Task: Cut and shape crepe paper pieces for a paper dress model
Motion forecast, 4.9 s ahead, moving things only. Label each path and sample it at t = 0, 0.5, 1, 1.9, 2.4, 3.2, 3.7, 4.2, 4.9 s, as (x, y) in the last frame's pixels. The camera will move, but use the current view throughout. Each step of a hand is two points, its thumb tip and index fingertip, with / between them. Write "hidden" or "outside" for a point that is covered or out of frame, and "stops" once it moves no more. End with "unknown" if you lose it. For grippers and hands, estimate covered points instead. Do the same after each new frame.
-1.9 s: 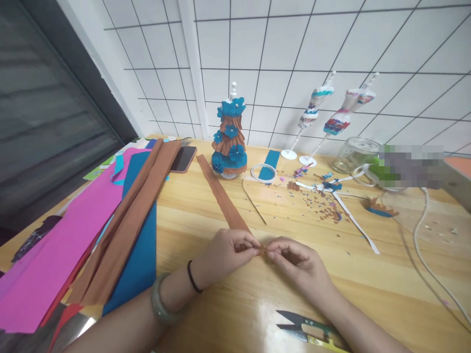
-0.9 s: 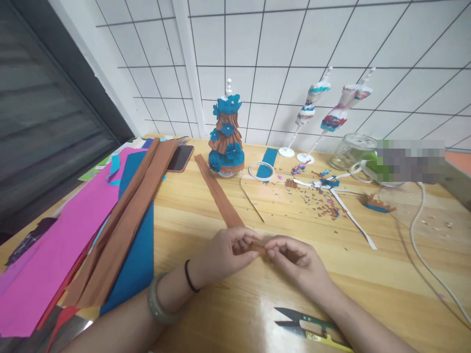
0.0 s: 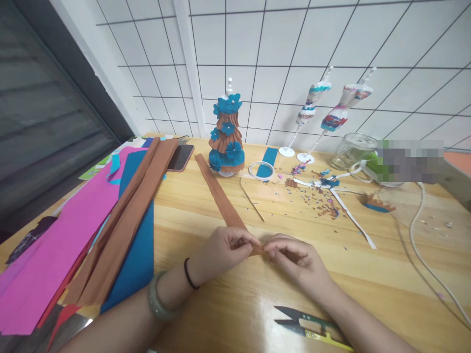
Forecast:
left hand: (252, 248)/(260, 247) (254, 244)/(259, 247) (255, 249)/(260, 247) (258, 252)/(262, 244) (253, 244)/(257, 234) (258, 250)/(260, 248) (255, 247)/(259, 247) (256, 247)/(258, 249) (256, 247)/(261, 252)

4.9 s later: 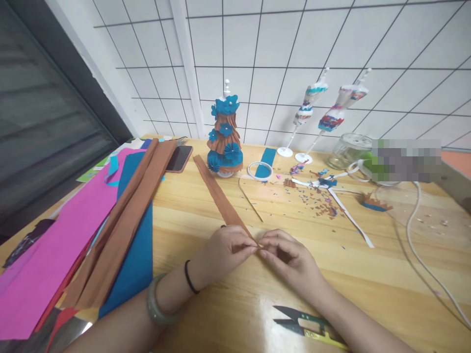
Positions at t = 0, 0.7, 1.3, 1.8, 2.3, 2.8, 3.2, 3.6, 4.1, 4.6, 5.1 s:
long narrow brown crepe paper strip: (223, 203) (223, 203) (223, 203) (224, 203) (223, 204) (224, 204) (224, 204) (223, 205) (223, 205) (219, 200) (214, 189)
left hand: (254, 248)/(259, 252) (253, 249)/(259, 248) (251, 246)/(257, 247) (249, 248)/(258, 250) (255, 251)/(254, 246) (259, 253)/(259, 255) (256, 250)/(259, 255) (258, 252)/(263, 254) (258, 252)/(261, 254) (251, 248)/(253, 253) (239, 225)/(239, 236)
right hand: (262, 251)/(256, 248) (263, 251)/(259, 251) (268, 250)/(263, 250) (267, 250)/(263, 252) (263, 254)/(260, 255) (270, 256)/(267, 256) (265, 256)/(257, 246) (268, 253)/(259, 250) (266, 254)/(259, 252) (261, 249)/(256, 251) (268, 235)/(261, 237)

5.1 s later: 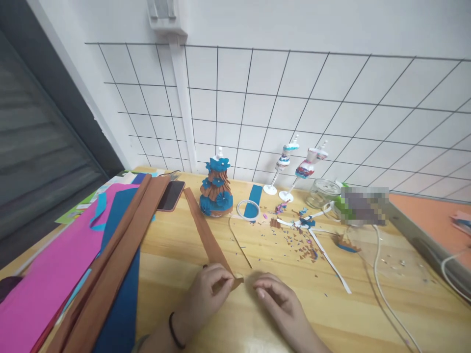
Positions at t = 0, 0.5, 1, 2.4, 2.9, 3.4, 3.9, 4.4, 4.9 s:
long narrow brown crepe paper strip: (207, 236) (204, 227) (201, 225) (204, 221) (203, 223) (203, 224) (210, 235) stops
left hand: (231, 278)/(231, 290) (220, 258)/(219, 267) (219, 253)/(216, 264) (228, 242)/(226, 249) unknown
right hand: (258, 290)/(252, 292) (286, 245)/(276, 244) (260, 241)/(256, 237) outside unknown

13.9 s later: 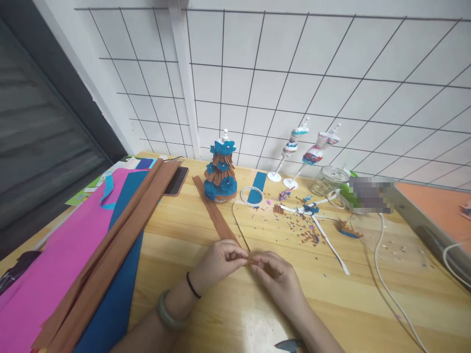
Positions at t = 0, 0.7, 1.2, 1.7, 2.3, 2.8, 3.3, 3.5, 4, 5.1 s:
right hand: (253, 265)/(249, 262) (253, 266)/(245, 264) (252, 265)/(250, 256) (253, 263)/(251, 256) (254, 263)/(253, 253) (255, 262)/(254, 253) (253, 262)/(249, 256) (254, 263)/(249, 265) (254, 263)/(249, 265) (258, 263)/(255, 263)

